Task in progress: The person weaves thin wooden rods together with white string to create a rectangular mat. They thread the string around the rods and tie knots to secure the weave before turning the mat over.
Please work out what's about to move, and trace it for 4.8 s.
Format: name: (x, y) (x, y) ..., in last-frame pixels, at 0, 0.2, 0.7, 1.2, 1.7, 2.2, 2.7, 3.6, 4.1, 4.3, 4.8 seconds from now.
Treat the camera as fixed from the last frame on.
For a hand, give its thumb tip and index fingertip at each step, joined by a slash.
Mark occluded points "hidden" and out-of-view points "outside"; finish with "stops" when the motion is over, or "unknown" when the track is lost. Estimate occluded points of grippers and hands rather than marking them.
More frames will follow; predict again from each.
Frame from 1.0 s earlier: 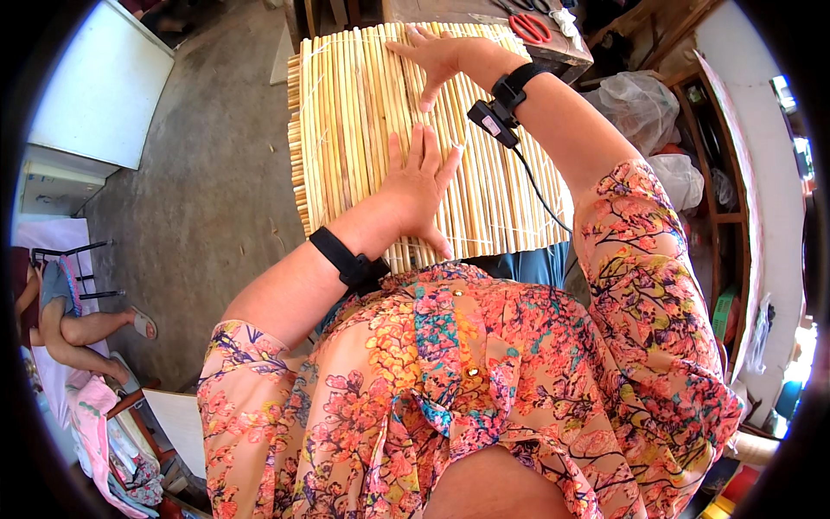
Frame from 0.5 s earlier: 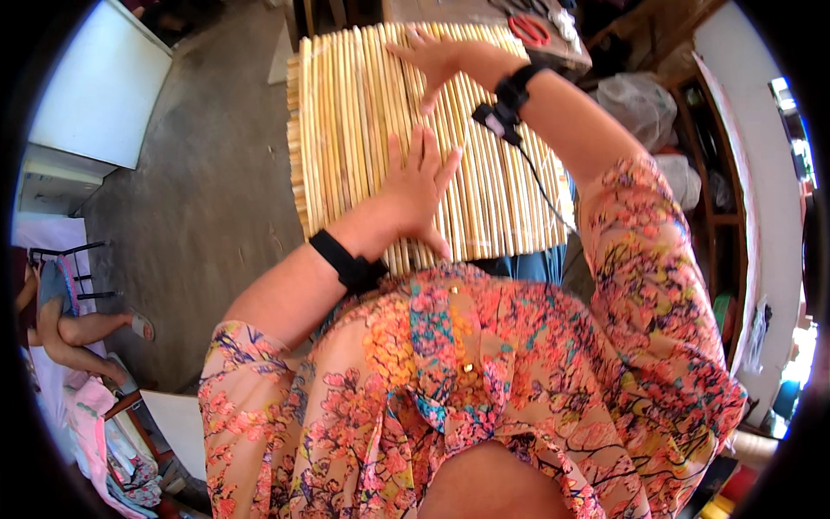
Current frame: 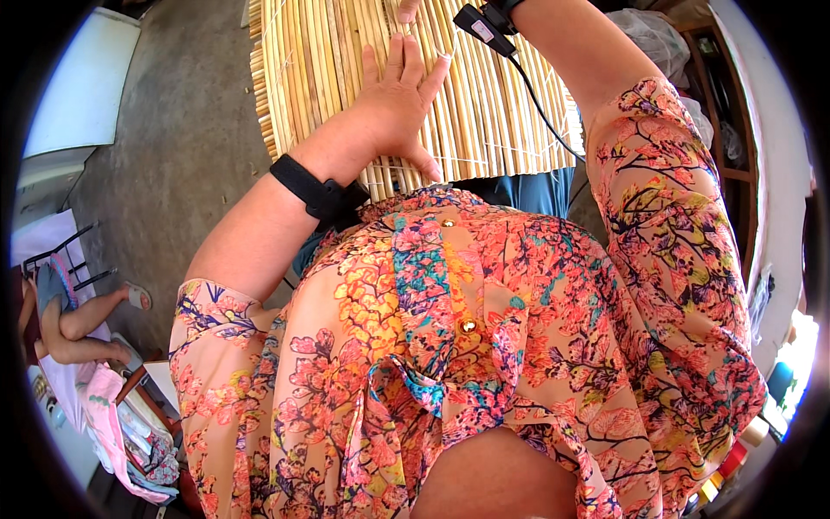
white string: (449, 54) (449, 54) (449, 54) (449, 54) (449, 54) (449, 54) (449, 54) (417, 33) (432, 32) stops

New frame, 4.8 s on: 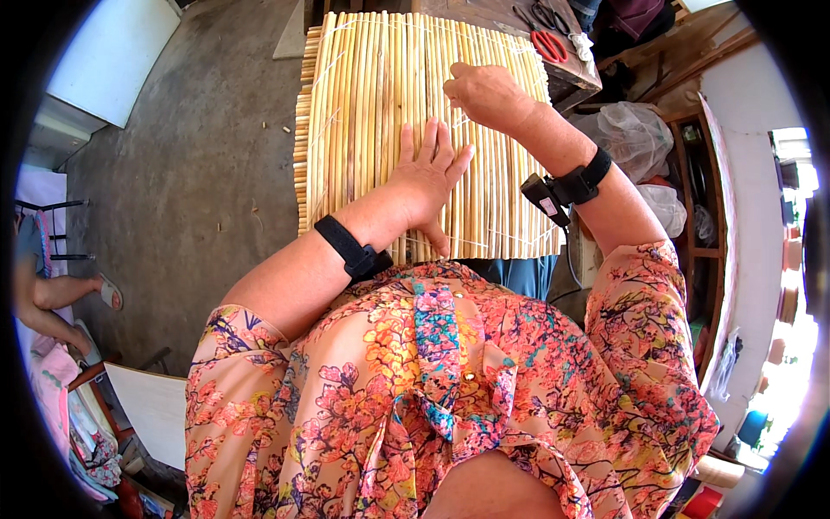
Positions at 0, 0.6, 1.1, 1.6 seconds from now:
right hand: (460, 97)/(457, 94) (455, 96)/(458, 92) (450, 105)/(451, 103) (534, 131)/(540, 106)

